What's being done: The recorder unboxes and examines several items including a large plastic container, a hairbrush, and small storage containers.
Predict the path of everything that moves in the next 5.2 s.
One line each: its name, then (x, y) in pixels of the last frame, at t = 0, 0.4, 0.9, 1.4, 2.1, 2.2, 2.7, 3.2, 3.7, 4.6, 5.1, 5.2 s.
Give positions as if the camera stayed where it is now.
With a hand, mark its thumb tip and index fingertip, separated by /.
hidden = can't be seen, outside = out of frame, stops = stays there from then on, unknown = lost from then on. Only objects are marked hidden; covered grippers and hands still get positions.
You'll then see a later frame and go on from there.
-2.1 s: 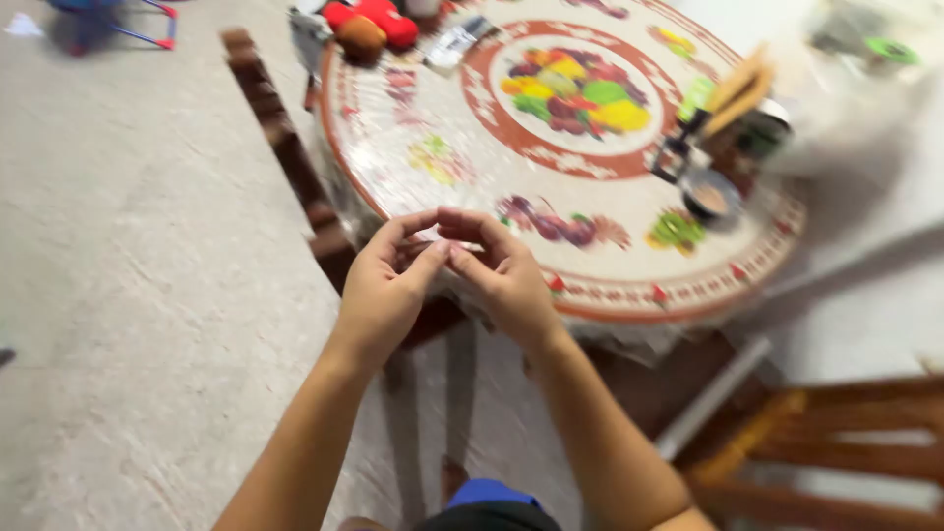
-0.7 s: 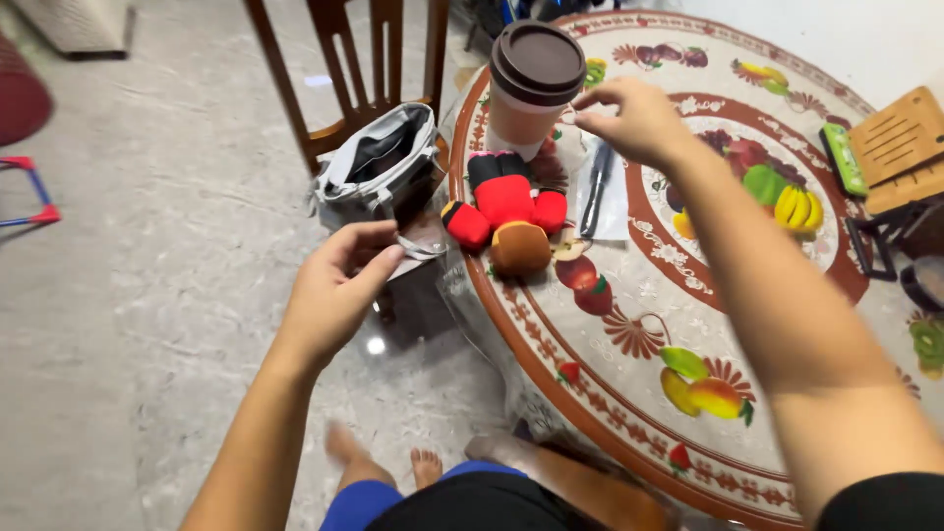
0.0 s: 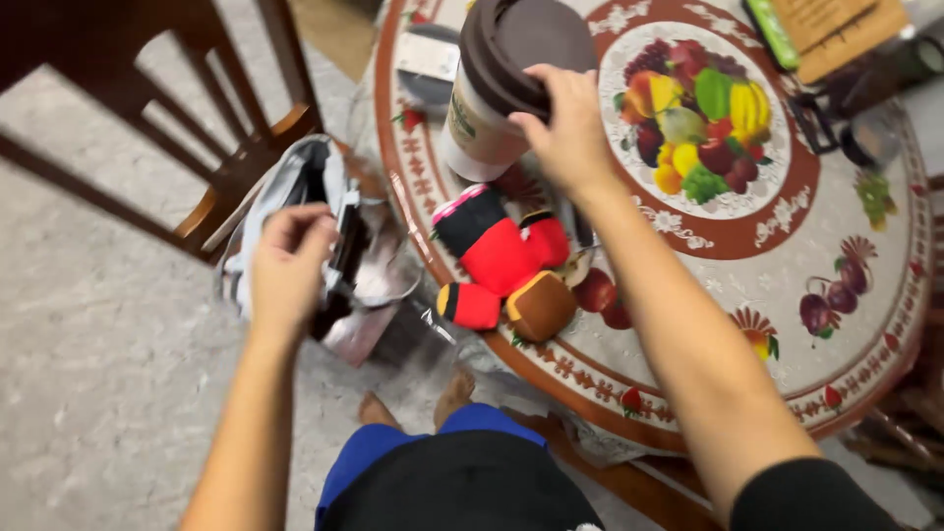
coffee-cup-shaped white dustbin: (490, 121) (544, 146) (521, 222) (519, 257) (535, 246) (552, 260) (546, 261) (538, 272) (543, 256) (537, 263) (595, 218) (589, 210)
brown dustbin lid: (531, 47) (590, 66) (550, 171) (554, 196) (585, 177) (626, 168) (642, 175) (606, 182) (594, 208) (577, 205) (667, 120) (655, 106)
left hand: (330, 223)/(329, 213) (444, 276)/(437, 238) (538, 252)/(472, 144) (534, 277)/(474, 183) (554, 260)/(502, 167) (548, 282)/(532, 178) (545, 306)/(528, 179) (554, 302)/(507, 180) (540, 288)/(517, 196) (531, 149)/(543, 157) (554, 195)/(559, 148) (554, 210)/(541, 149)
right hand: (517, 118)/(533, 74) (603, 148)/(627, 99) (553, 249)/(559, 212) (545, 235)/(550, 210) (570, 244)/(605, 204) (636, 228)/(650, 205) (676, 227)/(647, 243) (646, 230)/(640, 207) (604, 248)/(628, 208) (663, 239)/(653, 204) (665, 251)/(615, 230) (666, 250)/(616, 226)

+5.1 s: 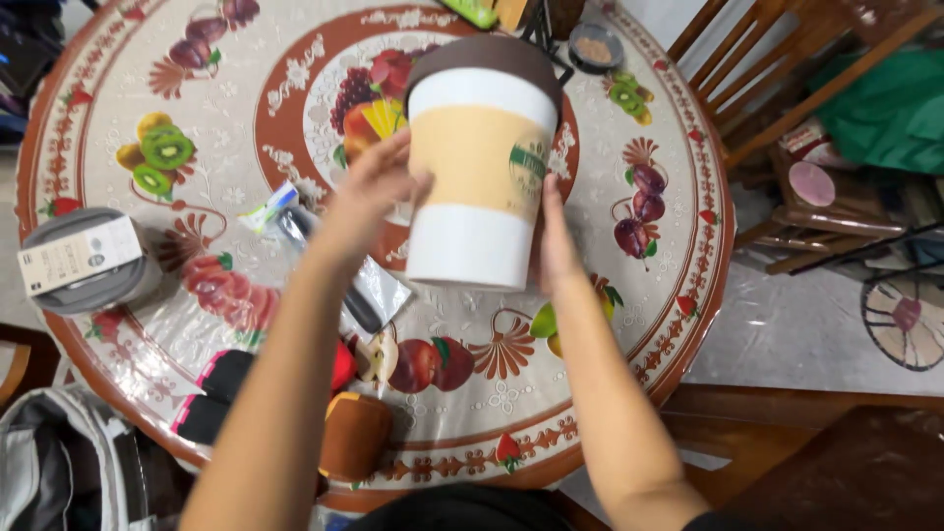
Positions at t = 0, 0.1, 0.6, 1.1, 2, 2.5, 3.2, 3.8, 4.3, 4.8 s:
coffee-cup-shaped white dustbin: (478, 177) (468, 173) (395, 167) (407, 180) (414, 177) (416, 173) (424, 177) (423, 181) (421, 185) (423, 190)
brown dustbin lid: (484, 62) (465, 54) (357, 26) (367, 8) (384, 1) outside (399, 11) (397, 19) (397, 29) (396, 36)
left hand: (423, 178)/(408, 131) (429, 192)/(392, 140) (421, 214)/(330, 134) (373, 233)/(341, 167) (356, 233)/(337, 160) (336, 222)/(362, 178) (334, 221)/(350, 182) (336, 227)/(343, 185) (342, 227)/(334, 182) (423, 255)/(352, 185)
right hand: (548, 177)/(502, 178) (547, 176)/(500, 175) (500, 228)/(471, 185) (510, 264)/(438, 236) (529, 263)/(440, 234) (519, 270)/(455, 251) (502, 280)/(476, 209) (495, 285)/(480, 210) (486, 284)/(481, 206) (478, 291)/(506, 186)

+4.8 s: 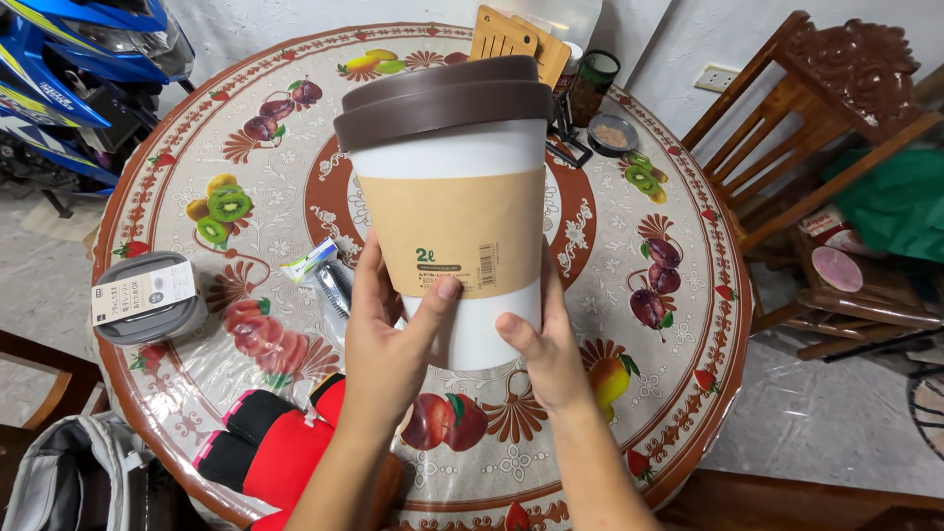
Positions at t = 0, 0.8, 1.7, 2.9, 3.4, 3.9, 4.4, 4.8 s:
coffee-cup-shaped white dustbin: (454, 229) (415, 201) (417, 208) (438, 240) (439, 224) (437, 221) (413, 195) (411, 205)
brown dustbin lid: (443, 99) (397, 46) (404, 56) (445, 130) (466, 164) (439, 164) (417, 142) (408, 150)
left hand: (450, 284)/(391, 221) (344, 286)/(405, 253) (327, 277)/(404, 249) (392, 304)/(413, 266) (418, 296)/(344, 246) (364, 312)/(326, 286) (336, 327)/(304, 303) (299, 338)/(275, 328)
right hand: (499, 322)/(529, 232) (493, 321)/(507, 254) (504, 306)/(500, 288) (544, 217)/(588, 123) (484, 244)/(510, 185) (423, 210)/(463, 162) (420, 196)/(431, 162) (410, 212)/(418, 155)

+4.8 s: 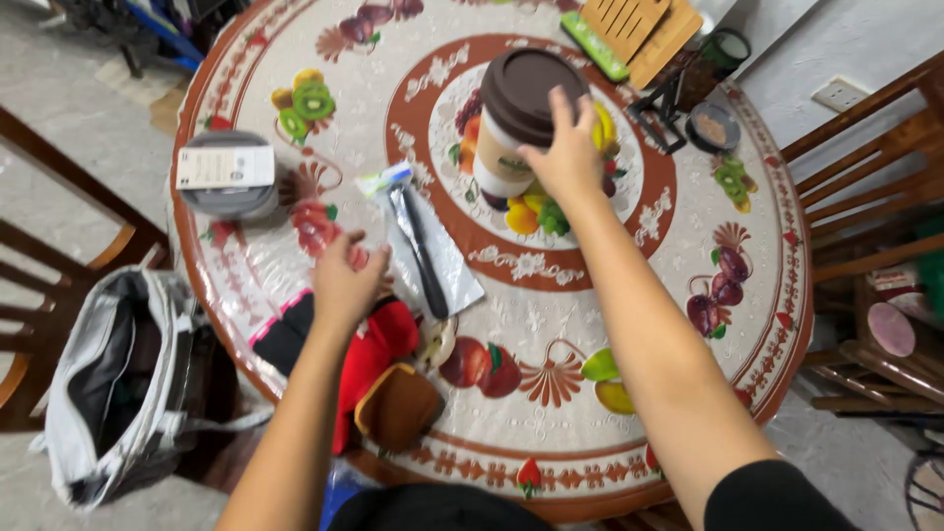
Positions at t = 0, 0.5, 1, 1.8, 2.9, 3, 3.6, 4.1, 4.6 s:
black round hairbrush: (419, 248) (404, 250) (262, 190) (148, 106) (131, 38) (147, 25) (357, 201) (341, 125) (65, 18)
clear plastic hairbrush wrapper: (425, 245) (406, 245) (291, 182) (233, 136) (210, 66) (220, 46) outside (380, 212) (174, 144)
left hand: (385, 251)/(361, 235) (330, 267)/(314, 259) (314, 213)/(330, 198) (291, 147)/(323, 146) (249, 100)/(266, 85) (257, 94)/(264, 74) outside (376, 205)/(334, 186) (312, 52)/(393, 62)
right hand: (520, 158)/(547, 101) (426, 279)/(451, 257) (365, 275)/(365, 256) (327, 241)/(340, 200) (395, 248)/(389, 232) (388, 253)/(390, 232) (424, 287)/(415, 278) (436, 261)/(410, 245) (374, 225)/(313, 281)

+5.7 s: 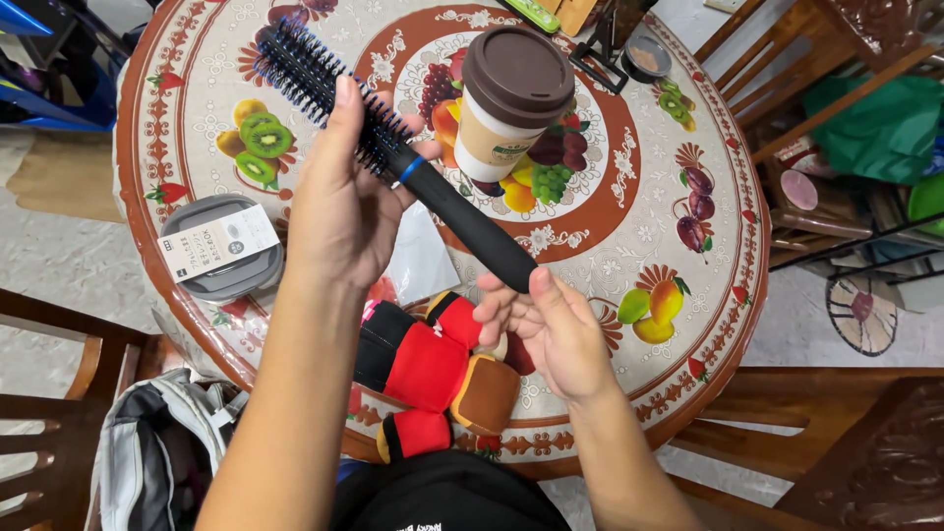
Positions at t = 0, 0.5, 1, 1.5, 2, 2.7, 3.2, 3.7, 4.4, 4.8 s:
black round hairbrush: (401, 162) (399, 168) (415, 214) (416, 218) (417, 223) (429, 253) (407, 243) (407, 244) (420, 249) (417, 219)
left hand: (334, 92)/(387, 104) (334, 106)/(377, 115) (336, 180)/(378, 171) (335, 188)/(373, 174) (338, 195)/(374, 179) (417, 203)/(436, 183) (388, 135)/(385, 183) (384, 130)/(384, 188) (434, 158)/(427, 175) (403, 139)/(401, 146)
right hand: (549, 271)/(487, 281) (553, 266)/(507, 256) (520, 270)/(546, 224) (521, 265)/(551, 220) (541, 248)/(546, 227) (453, 331)/(449, 342) (409, 306)/(436, 318) (410, 298)/(413, 299) (415, 304)/(421, 322) (436, 280)/(442, 261)

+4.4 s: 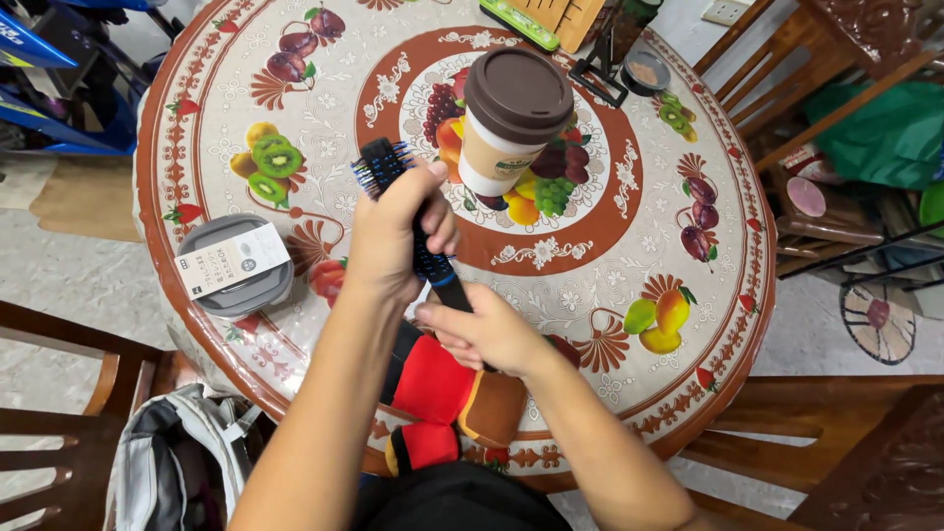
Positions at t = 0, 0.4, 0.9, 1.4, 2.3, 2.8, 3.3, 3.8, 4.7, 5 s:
black round hairbrush: (429, 258) (426, 229) (535, 84) (549, 88) (555, 96) stops
gray storage containers with white paper sleeve: (236, 264) (236, 264) (236, 264) (236, 264) (229, 280) (338, 316) (505, 326) (623, 274) (633, 283) (667, 300)
left hand: (440, 170)/(434, 187) (410, 153)/(409, 159) (395, 210)/(380, 197) (381, 218)/(372, 209) (212, 297)/(178, 302) (313, 293)/(302, 270) (487, 296)/(460, 246) (583, 298)/(530, 242) (581, 312)/(522, 259) (607, 323)/(528, 265)
right hand: (425, 312)/(431, 330) (445, 288)/(451, 270) (544, 113)/(562, 101) (569, 105)/(585, 91) (357, 303)/(349, 292) (380, 280)/(377, 245) (510, 268)/(505, 261) (609, 243)/(620, 226) (583, 285)/(599, 257) (609, 305)/(618, 258)

